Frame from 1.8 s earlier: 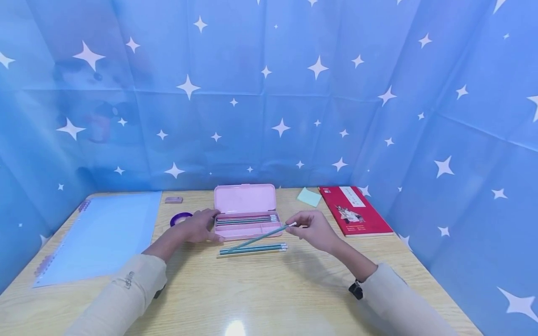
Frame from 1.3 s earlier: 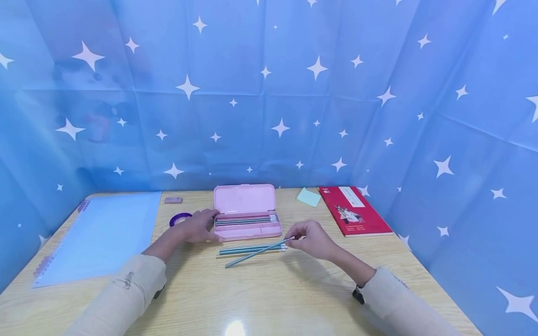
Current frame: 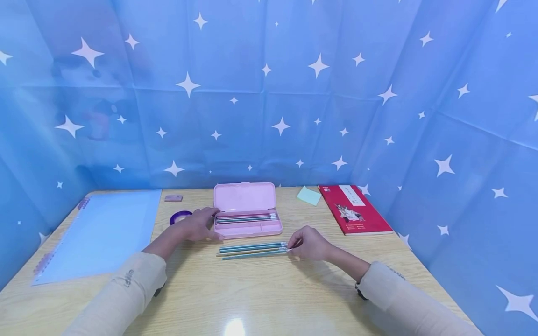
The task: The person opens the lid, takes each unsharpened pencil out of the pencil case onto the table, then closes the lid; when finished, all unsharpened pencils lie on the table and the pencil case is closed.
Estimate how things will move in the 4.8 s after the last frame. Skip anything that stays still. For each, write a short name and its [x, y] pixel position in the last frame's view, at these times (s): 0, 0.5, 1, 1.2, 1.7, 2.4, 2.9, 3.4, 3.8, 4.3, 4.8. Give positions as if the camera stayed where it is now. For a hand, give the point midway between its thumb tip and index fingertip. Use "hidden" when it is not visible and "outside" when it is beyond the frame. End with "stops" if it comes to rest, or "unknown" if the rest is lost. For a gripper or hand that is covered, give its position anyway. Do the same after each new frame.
yellow striped pencil: hidden hidden hidden hidden hidden hidden [247, 221] [248, 221] [249, 218] [249, 214] [255, 214]
right hand: [295, 252] [295, 251] [295, 251] [295, 251] [291, 235] [279, 223] [279, 224] [280, 220] [276, 216] [275, 209] [284, 208]

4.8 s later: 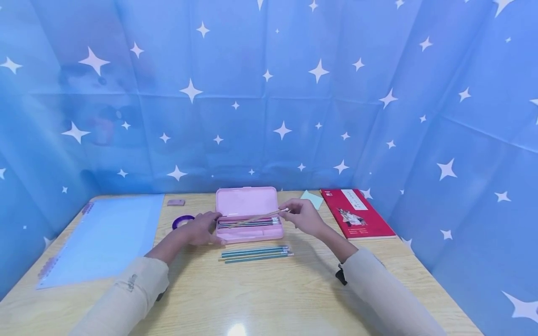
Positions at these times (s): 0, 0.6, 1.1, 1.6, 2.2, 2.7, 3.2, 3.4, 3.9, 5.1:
yellow striped pencil: [256, 217] [268, 235] [268, 246] [269, 253] [270, 257] [267, 260] [265, 260] stops
right hand: [286, 212] [298, 225] [298, 235] [301, 246] [303, 253] [303, 256] [301, 259] [301, 259] [302, 258] [286, 230]

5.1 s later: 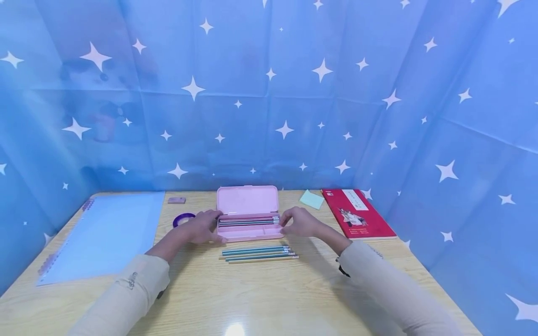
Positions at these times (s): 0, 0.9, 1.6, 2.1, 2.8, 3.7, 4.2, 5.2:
red striped pencil: hidden hidden [249, 224] [250, 224] [255, 216] [261, 227] [262, 242] [270, 257]
right hand: [287, 230] [279, 226] [277, 226] [280, 224] [278, 210] [287, 220] [292, 232] [302, 255]

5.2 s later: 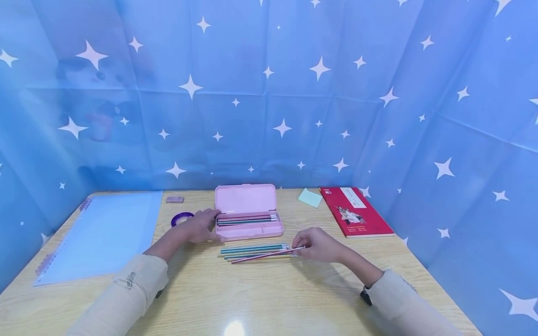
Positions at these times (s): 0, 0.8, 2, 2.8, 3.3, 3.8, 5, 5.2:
red striped pencil: [268, 255] [266, 260] [260, 261] stops
right hand: [300, 252] [303, 258] [296, 256] [293, 241] [279, 226] [277, 226] [275, 217] [273, 215]

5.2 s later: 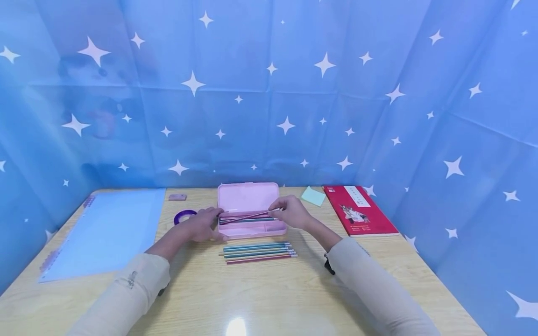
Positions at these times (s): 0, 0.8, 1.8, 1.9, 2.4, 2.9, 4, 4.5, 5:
red striped pencil: [252, 217] [254, 216] [268, 243] [268, 247] [268, 254] [266, 258] [263, 261] stops
right hand: [276, 214] [279, 211] [298, 234] [298, 238] [297, 248] [299, 256] stops

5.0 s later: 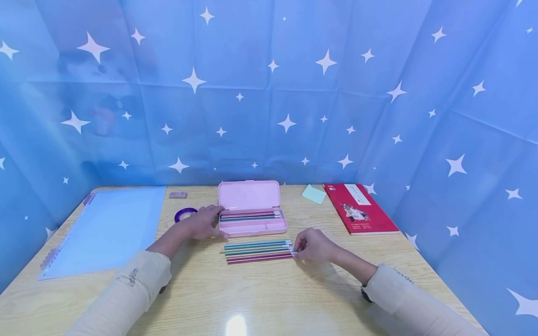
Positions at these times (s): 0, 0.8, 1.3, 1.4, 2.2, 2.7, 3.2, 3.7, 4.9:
right hand: [302, 256] [300, 247] [287, 227] [285, 225] [278, 219] [277, 221] [279, 222] [279, 217] [278, 209]

